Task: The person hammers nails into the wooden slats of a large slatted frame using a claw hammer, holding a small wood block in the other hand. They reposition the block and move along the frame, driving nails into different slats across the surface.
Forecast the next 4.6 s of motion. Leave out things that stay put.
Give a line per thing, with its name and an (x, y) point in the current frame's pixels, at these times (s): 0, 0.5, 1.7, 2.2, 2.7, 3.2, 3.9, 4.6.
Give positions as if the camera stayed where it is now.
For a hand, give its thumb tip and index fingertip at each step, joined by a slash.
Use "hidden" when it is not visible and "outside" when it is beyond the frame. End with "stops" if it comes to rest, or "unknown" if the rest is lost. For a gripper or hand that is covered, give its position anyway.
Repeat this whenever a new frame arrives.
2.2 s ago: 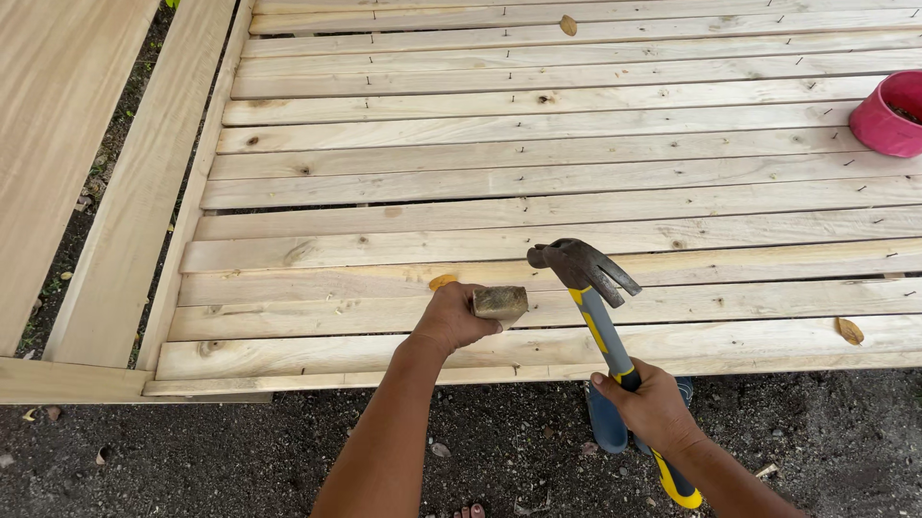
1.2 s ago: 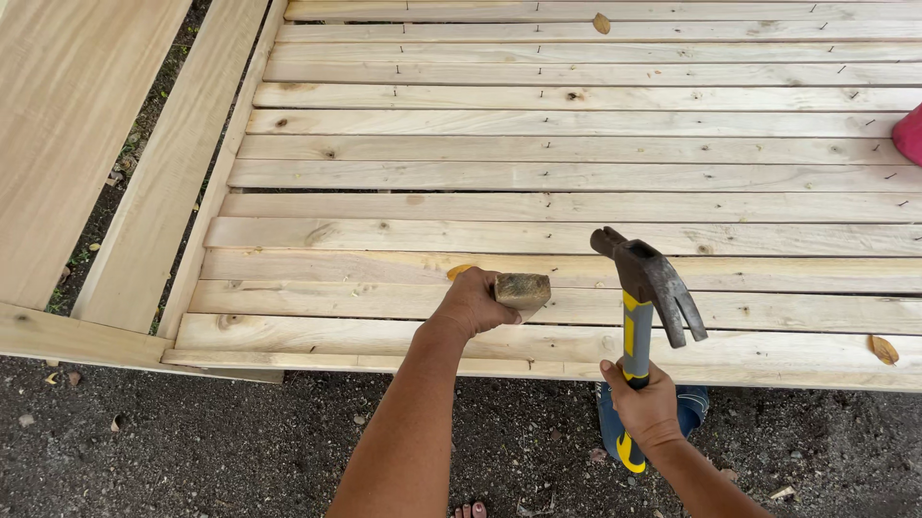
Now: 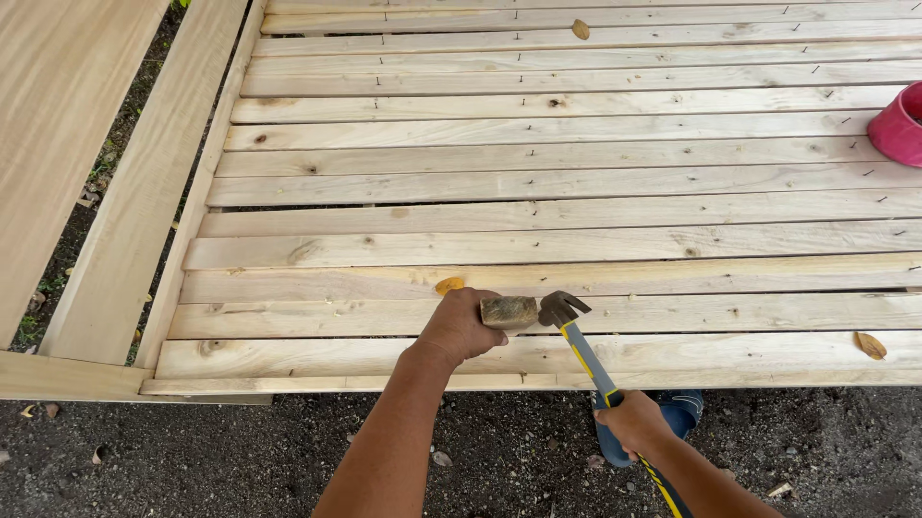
claw hammer with gray and yellow handle: (596, 371) (597, 377) (601, 381) (621, 378) (616, 373) (624, 353) (602, 350) (587, 321)
wedge-shaped wood block: (509, 312) (445, 306) (502, 264) (516, 265) (503, 269) (494, 268) (485, 267) (497, 267)
left hand: (505, 341)/(503, 304) (446, 322)/(422, 293) (511, 293)/(491, 259) (519, 279)/(498, 255) (504, 282)/(488, 258) (493, 282)/(469, 256) (489, 285)/(474, 260) (510, 285)/(486, 256)
right hand: (591, 412)/(601, 415) (591, 417)/(604, 420) (593, 420)/(607, 433) (608, 414)/(622, 432) (598, 405)/(615, 423) (602, 381)/(615, 401) (575, 379)/(594, 399) (579, 361)/(594, 366)

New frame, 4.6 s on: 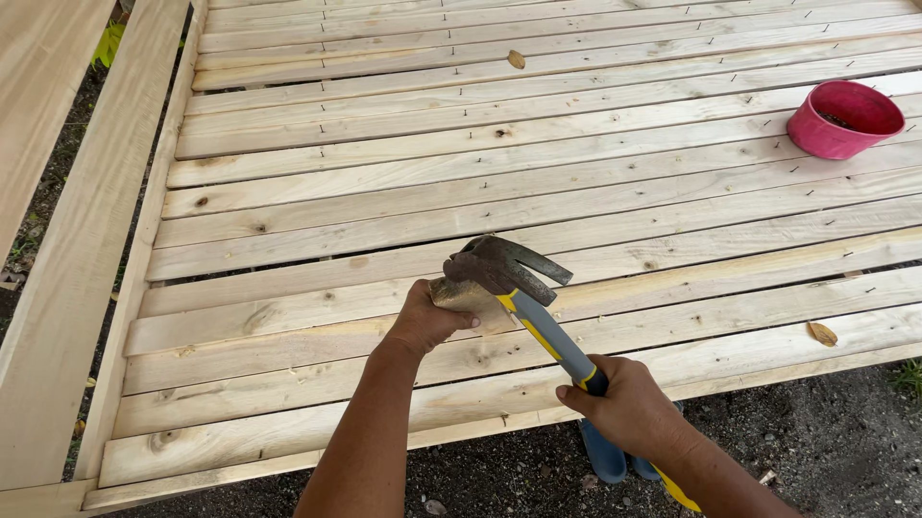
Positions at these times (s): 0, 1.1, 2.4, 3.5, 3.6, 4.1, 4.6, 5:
claw hammer with gray and yellow handle: (562, 348) (579, 387) (584, 367) (528, 314) (547, 296) (554, 299) (544, 304) (543, 331)
wedge-shaped wood block: (467, 301) (450, 315) (442, 310) (441, 308) (442, 309) (445, 311) stops
left hand: (482, 318)/(454, 290) (453, 336)/(422, 307) (445, 331)/(410, 302) (444, 330)/(410, 301) (445, 331)/(412, 304) (447, 334)/(418, 309) (452, 335)/(424, 313) (452, 335)/(428, 314)
right hand: (560, 390)/(575, 392) (564, 429)/(577, 441) (543, 405)/(557, 412) (537, 377)/(553, 373) (541, 367)/(555, 364) (556, 362)/(577, 362) (565, 368)/(583, 366) (571, 380)/(584, 376)

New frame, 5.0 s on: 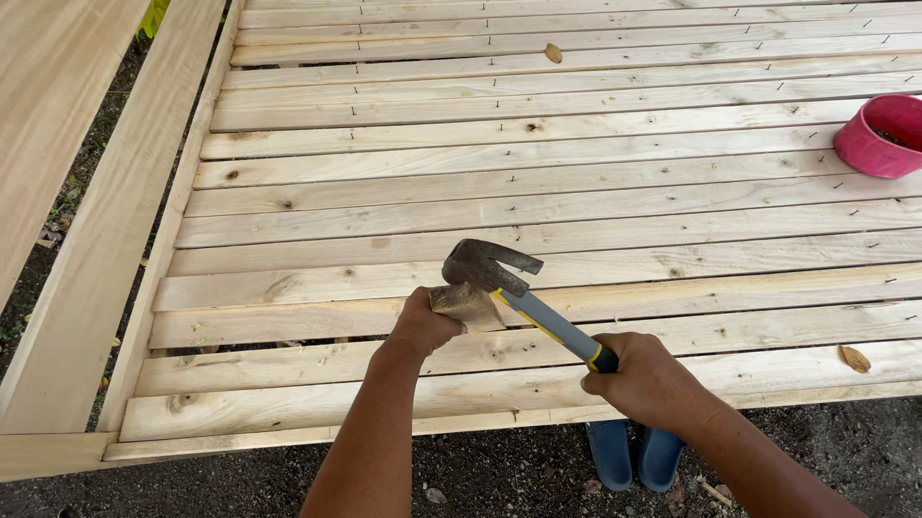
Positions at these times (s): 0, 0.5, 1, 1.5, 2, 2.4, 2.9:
claw hammer with gray and yellow handle: (559, 329) (552, 333) (554, 336) (552, 346) (581, 326) (600, 355) (586, 371)
right hand: (583, 381)/(597, 378) (582, 386)/(594, 381) (583, 384)/(589, 374) (574, 392)/(577, 375) (585, 377)/(595, 369) (587, 397)/(596, 403) (569, 406)/(576, 409)

